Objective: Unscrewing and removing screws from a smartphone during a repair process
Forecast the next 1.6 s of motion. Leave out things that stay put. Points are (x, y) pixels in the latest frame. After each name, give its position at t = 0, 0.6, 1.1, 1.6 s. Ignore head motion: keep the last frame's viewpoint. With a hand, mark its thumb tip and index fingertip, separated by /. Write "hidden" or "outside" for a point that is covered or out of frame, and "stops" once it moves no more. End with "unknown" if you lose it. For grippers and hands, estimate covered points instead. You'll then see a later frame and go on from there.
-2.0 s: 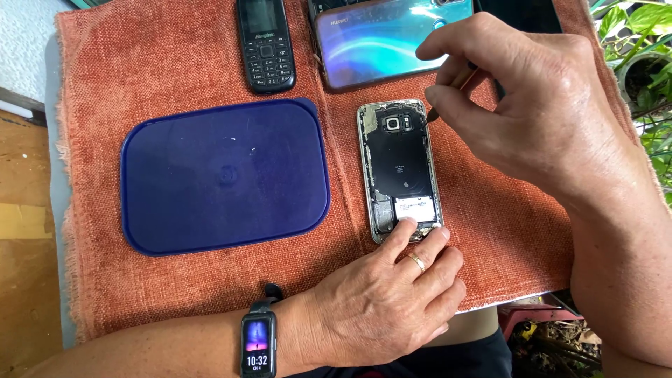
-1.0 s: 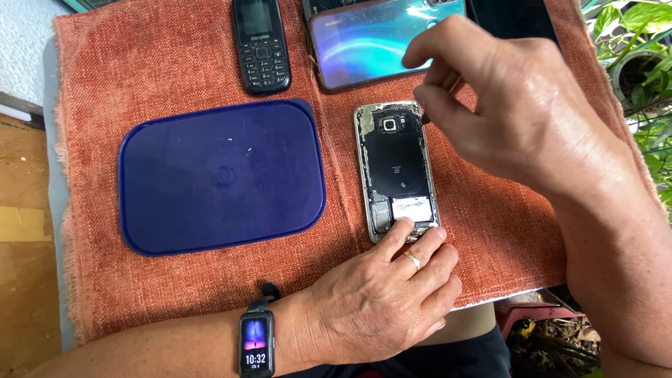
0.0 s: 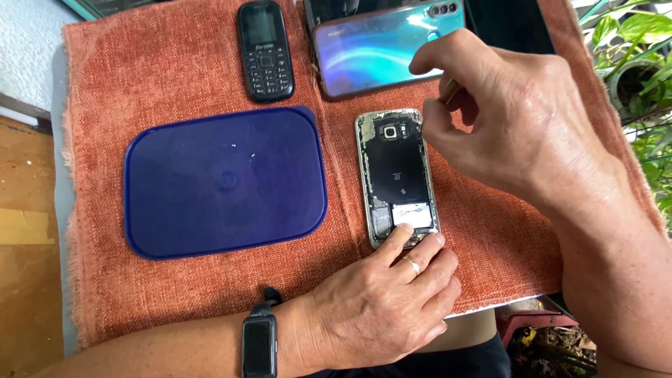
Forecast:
left hand: (446, 325)/(451, 277) (446, 327)/(454, 277) (451, 331)/(448, 290) (447, 337)/(446, 301)
right hand: (448, 97)/(423, 69) (443, 94)/(413, 52) (438, 100)/(411, 62) (451, 91)/(432, 51)

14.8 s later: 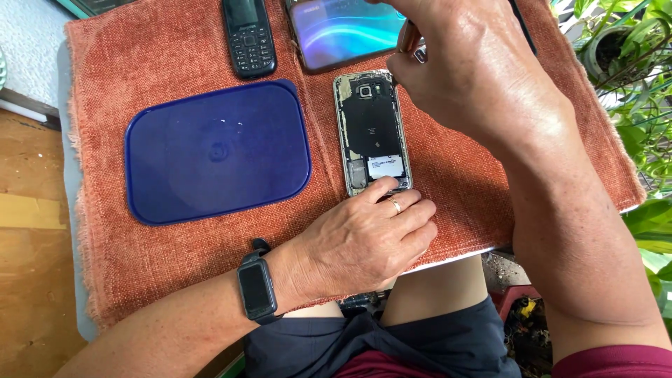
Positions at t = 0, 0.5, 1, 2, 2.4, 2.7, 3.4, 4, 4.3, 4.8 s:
left hand: (425, 230)/(420, 233) (425, 230)/(415, 235) (423, 230)/(414, 235) (418, 232)/(417, 234) (415, 228)/(417, 232) (419, 231)/(416, 235) (427, 231)/(423, 222) (408, 199)/(363, 140) (405, 196)/(367, 143) (405, 198)/(369, 145)
right hand: (423, 39)/(399, 16) (410, 46)/(377, 9) (420, 39)/(421, 35) (406, 45)/(411, 41) (415, 47)/(412, 40) (401, 41)/(417, 25) (422, 51)/(372, 18) (406, 40)/(401, 21) (392, 38)/(386, 21) (412, 37)/(375, 20)

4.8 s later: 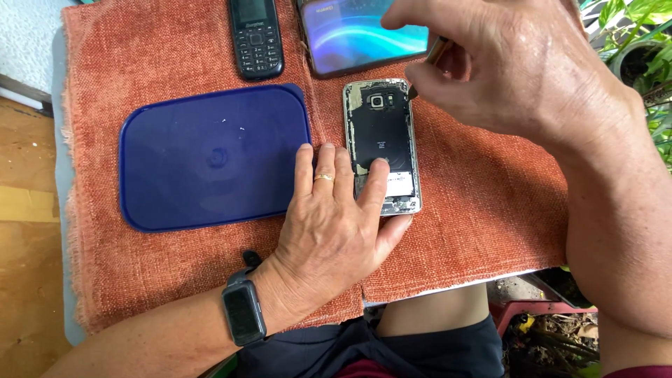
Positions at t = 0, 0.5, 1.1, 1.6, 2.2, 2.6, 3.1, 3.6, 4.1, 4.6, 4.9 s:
small orange-handled screwdriver: (438, 53) (439, 53) (440, 54) (438, 64) (452, 54) (442, 64) (431, 69) (438, 70) (433, 78) (423, 81) (431, 71)
left hand: (414, 219)/(381, 162) (417, 221)/(383, 163) (442, 157)/(398, 63) (428, 174)/(375, 156) (429, 169)/(380, 140) (432, 215)/(432, 203) (459, 294)/(459, 262) (450, 289)/(468, 247) (450, 283)/(465, 247) stops
right hand: (436, 50)/(397, 29) (438, 47)/(395, 21) (422, 52)/(399, 24) (424, 65)/(387, 36) (419, 65)/(409, 20) (419, 73)/(395, 32) (411, 73)/(388, 42) (416, 64)/(398, 39) (420, 89)/(384, 47) (412, 86)/(375, 53) (415, 66)/(393, 35)

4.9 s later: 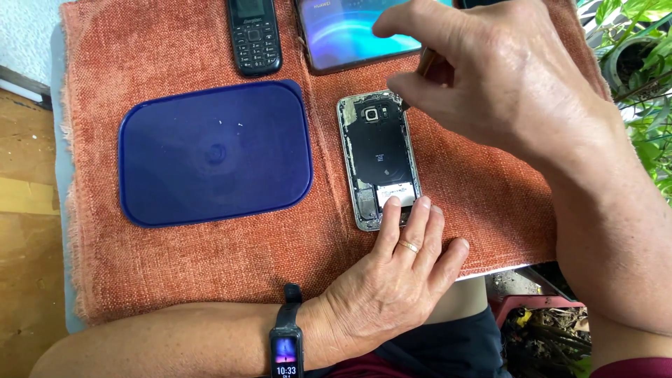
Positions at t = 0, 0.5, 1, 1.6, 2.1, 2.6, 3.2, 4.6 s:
small orange-handled screwdriver: (426, 65) (424, 67) (427, 71) (414, 77) (425, 69) (422, 69) (426, 69) (418, 73)
right hand: (411, 60)/(389, 29) (403, 73)/(376, 28) (397, 59)/(387, 35) (404, 83)/(366, 56) (401, 71)/(383, 39) (401, 71)/(380, 36) (389, 94)/(382, 13) (413, 83)/(367, 39)

